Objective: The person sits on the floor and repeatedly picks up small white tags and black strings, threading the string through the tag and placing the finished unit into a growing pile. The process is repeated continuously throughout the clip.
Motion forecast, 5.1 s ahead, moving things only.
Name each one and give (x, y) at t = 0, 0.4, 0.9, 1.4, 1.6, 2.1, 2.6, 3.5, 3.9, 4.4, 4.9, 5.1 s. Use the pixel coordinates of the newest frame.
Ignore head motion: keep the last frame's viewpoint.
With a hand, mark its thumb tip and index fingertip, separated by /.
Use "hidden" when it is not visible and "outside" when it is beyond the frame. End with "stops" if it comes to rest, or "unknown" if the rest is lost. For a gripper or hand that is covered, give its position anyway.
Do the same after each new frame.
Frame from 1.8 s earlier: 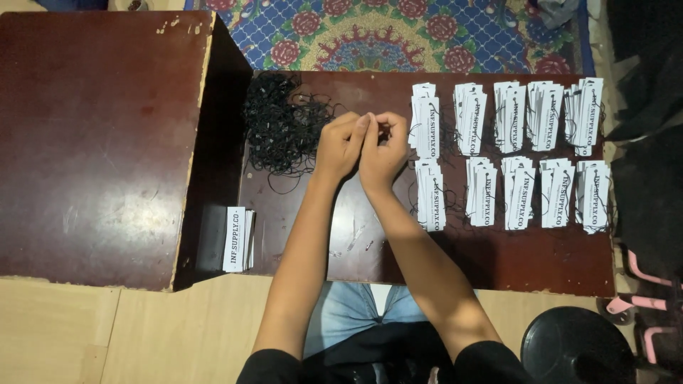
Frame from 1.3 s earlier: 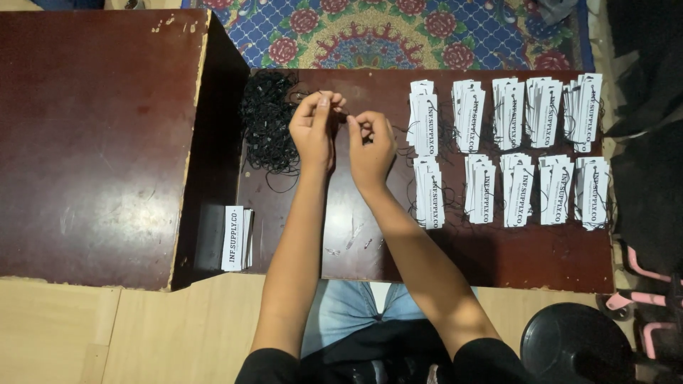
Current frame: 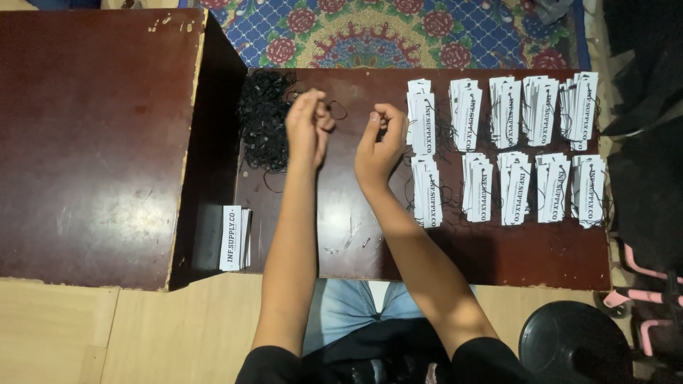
white printed hang tag: (231, 238) (231, 238) (230, 246) (231, 240) (256, 221) (261, 234) (259, 229) stops
white printed hang tag: hidden hidden hidden hidden (230, 238) (230, 238) (230, 238) (226, 241) (215, 231) (360, 88) (363, 98) (363, 104)
thin black string: (344, 113) (360, 118) (386, 125) (383, 124) (384, 124) (384, 125) (385, 124) (384, 125) (382, 125) (349, 100) stops
left hand: (314, 94)/(322, 94) (363, 121)/(370, 118) (375, 120)/(375, 123) (370, 118)/(373, 119) (370, 118)/(373, 119) (371, 118)/(374, 118) (369, 117)/(373, 118) (369, 119)/(371, 119) (367, 115)/(370, 116) (343, 96)/(346, 96) (349, 100)/(354, 98) (351, 100)/(355, 99)
right hand: (379, 114)/(375, 110) (360, 121)/(359, 114) (251, 228)/(243, 237) (245, 224)/(241, 231) (262, 205)/(259, 209) (264, 219)/(267, 227) (252, 221)/(240, 226) (237, 219)/(246, 229) (238, 210)/(236, 215) (369, 103)/(368, 104) (368, 114)/(375, 131) (369, 119)/(371, 122)

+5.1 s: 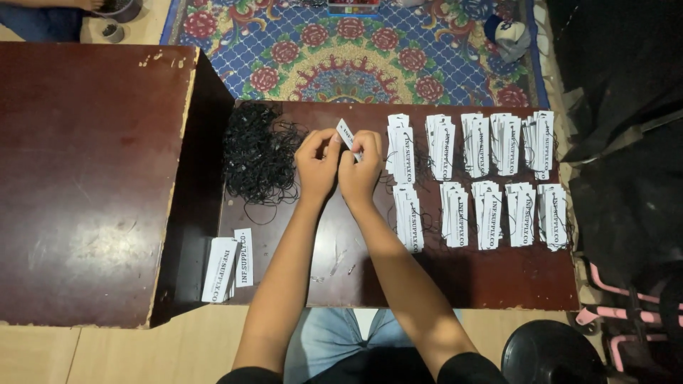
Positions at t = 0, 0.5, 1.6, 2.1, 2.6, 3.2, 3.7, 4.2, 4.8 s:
white printed hang tag: (349, 139) (342, 138) (344, 138) (340, 143) (343, 145) (344, 146) (344, 153) (333, 153) (329, 145)
thin black string: (338, 137) (334, 136) (338, 137) (331, 134) (333, 137) (337, 139) (340, 141) (326, 136) (314, 132)
left hand: (337, 134)/(341, 134) (337, 138)/(342, 137) (338, 136)/(342, 132) (328, 131)/(334, 133) (333, 134)/(338, 135) (336, 137)/(341, 139) (337, 138)/(343, 150) (327, 131)/(329, 130) (312, 128)/(313, 123)
right hand: (354, 152)/(356, 155) (342, 141)/(338, 123) (345, 141)/(341, 125) (339, 141)/(335, 127) (341, 142)/(338, 127) (344, 141)/(340, 133) (351, 143)/(350, 141) (337, 162)/(338, 175) (328, 155)/(336, 145)

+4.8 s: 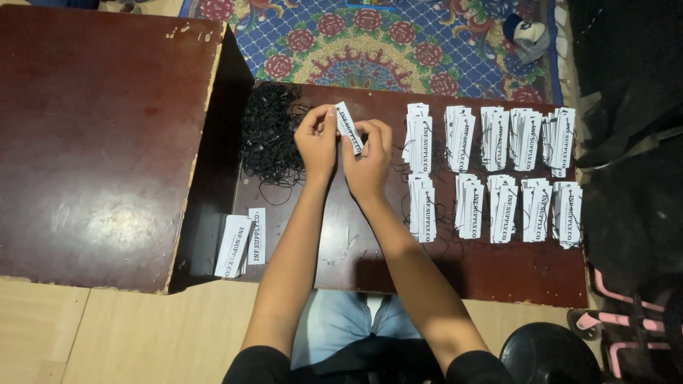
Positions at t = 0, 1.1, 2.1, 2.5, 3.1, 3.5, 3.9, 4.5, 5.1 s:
white printed hang tag: (349, 128) (597, 115) (568, 147) stops
thin black string: hidden hidden hidden hidden (276, 140) (322, 109) (368, 122) (342, 129) (357, 140)
left hand: (331, 111)/(333, 106) (335, 110)/(351, 112) (381, 132)/(381, 136) (375, 128)/(375, 136) (375, 126)/(377, 134) (373, 134)/(374, 126) (362, 133)/(375, 109) (282, 115)/(301, 109) (290, 107)/(296, 86)
right hand: (347, 138)/(356, 129) (589, 131)/(598, 122) (425, 135)/(429, 128) (278, 158)/(271, 155) (275, 147)/(273, 140) (326, 113)/(317, 97) (377, 123)/(373, 119) (383, 129)/(379, 125) (396, 134)/(383, 126)

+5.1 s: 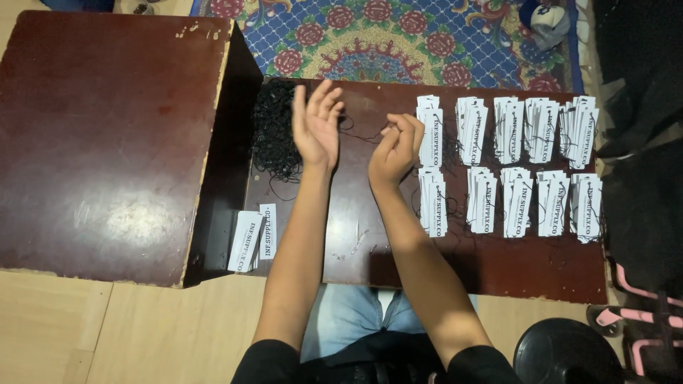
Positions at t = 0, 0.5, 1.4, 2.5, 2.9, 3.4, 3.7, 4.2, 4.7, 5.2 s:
white printed hang tag: (243, 241) (243, 241) (243, 241) (243, 241) (241, 240) (266, 182) (374, 127) (390, 128) (386, 129) (385, 131)
thin black string: (361, 133) (378, 121) (364, 128) (393, 136) (394, 136) (393, 136) (365, 114) (377, 123) stops
left hand: (293, 102)/(299, 81) (368, 116)/(385, 115) (320, 101)/(317, 90) (383, 125)/(385, 125) (383, 126)/(385, 125) (382, 122)/(384, 122) (365, 111)/(372, 104) (382, 123)/(387, 116) stops
right hand: (400, 126)/(387, 118) (384, 121)/(377, 116) (399, 141)/(385, 149) (248, 232)/(252, 206) (249, 230)/(243, 204) (271, 166)/(269, 174) (381, 117)/(386, 107) (388, 123)/(388, 111) stops

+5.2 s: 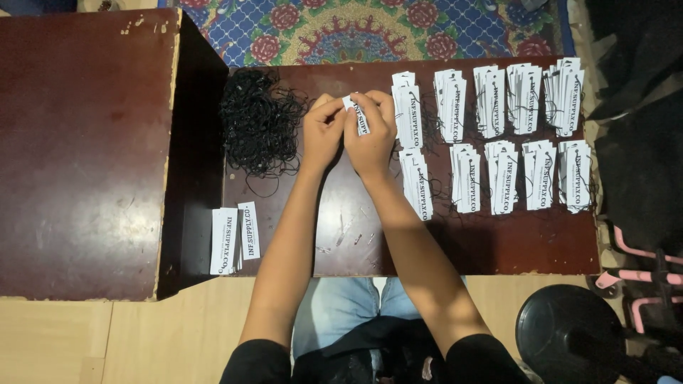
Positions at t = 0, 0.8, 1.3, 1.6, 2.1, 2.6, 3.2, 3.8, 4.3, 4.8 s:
white printed hang tag: (357, 116) (348, 99) (340, 109) (368, 90) (412, 113) (404, 111) (405, 110) (404, 116) stops
thin black string: (346, 108) (330, 114) (325, 96) (361, 78) (371, 119) (371, 119) (371, 119) hidden hidden hidden
left hand: (350, 108)/(356, 100) (320, 91)/(323, 87) (322, 90)/(323, 87) (304, 86)/(324, 89) (315, 86)/(331, 92) (315, 87)/(330, 94) (317, 88)/(331, 94) (341, 101)/(348, 107) (359, 118)/(357, 123) (357, 114)/(355, 123)
right hand: (355, 108)/(352, 97) (339, 142)/(336, 148) (338, 121)/(344, 110) (359, 103)/(370, 97) (405, 129)/(415, 116) (404, 103)/(413, 103) (395, 125)/(419, 77) (369, 93)/(387, 72) (266, 175)/(257, 166) (276, 166)/(271, 164)

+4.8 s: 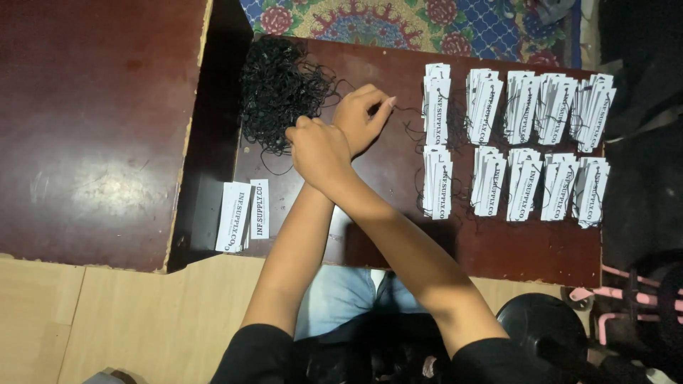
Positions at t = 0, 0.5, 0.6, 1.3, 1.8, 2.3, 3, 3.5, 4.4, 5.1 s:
thin black string: (290, 138) (300, 140) (304, 136) (308, 132) (330, 116) (364, 98) (351, 98) (387, 97) (365, 104) (400, 105)
left hand: (394, 101)/(389, 110) (395, 104)/(389, 113) (397, 106)/(390, 114) (397, 107)/(390, 113) (396, 105)/(392, 103) (390, 109)/(399, 85) (278, 65)/(319, 50) (294, 58)/(343, 42) (321, 65)/(338, 67) (386, 86)/(388, 100)
right hand: (297, 145)/(291, 142) (302, 137)/(297, 136) (305, 137)/(296, 130) (312, 133)/(301, 122) (334, 111)/(340, 108) (381, 94)/(385, 78) (417, 111)/(406, 99) (417, 105)/(399, 98) (403, 117)/(376, 118) (271, 167)/(268, 162)

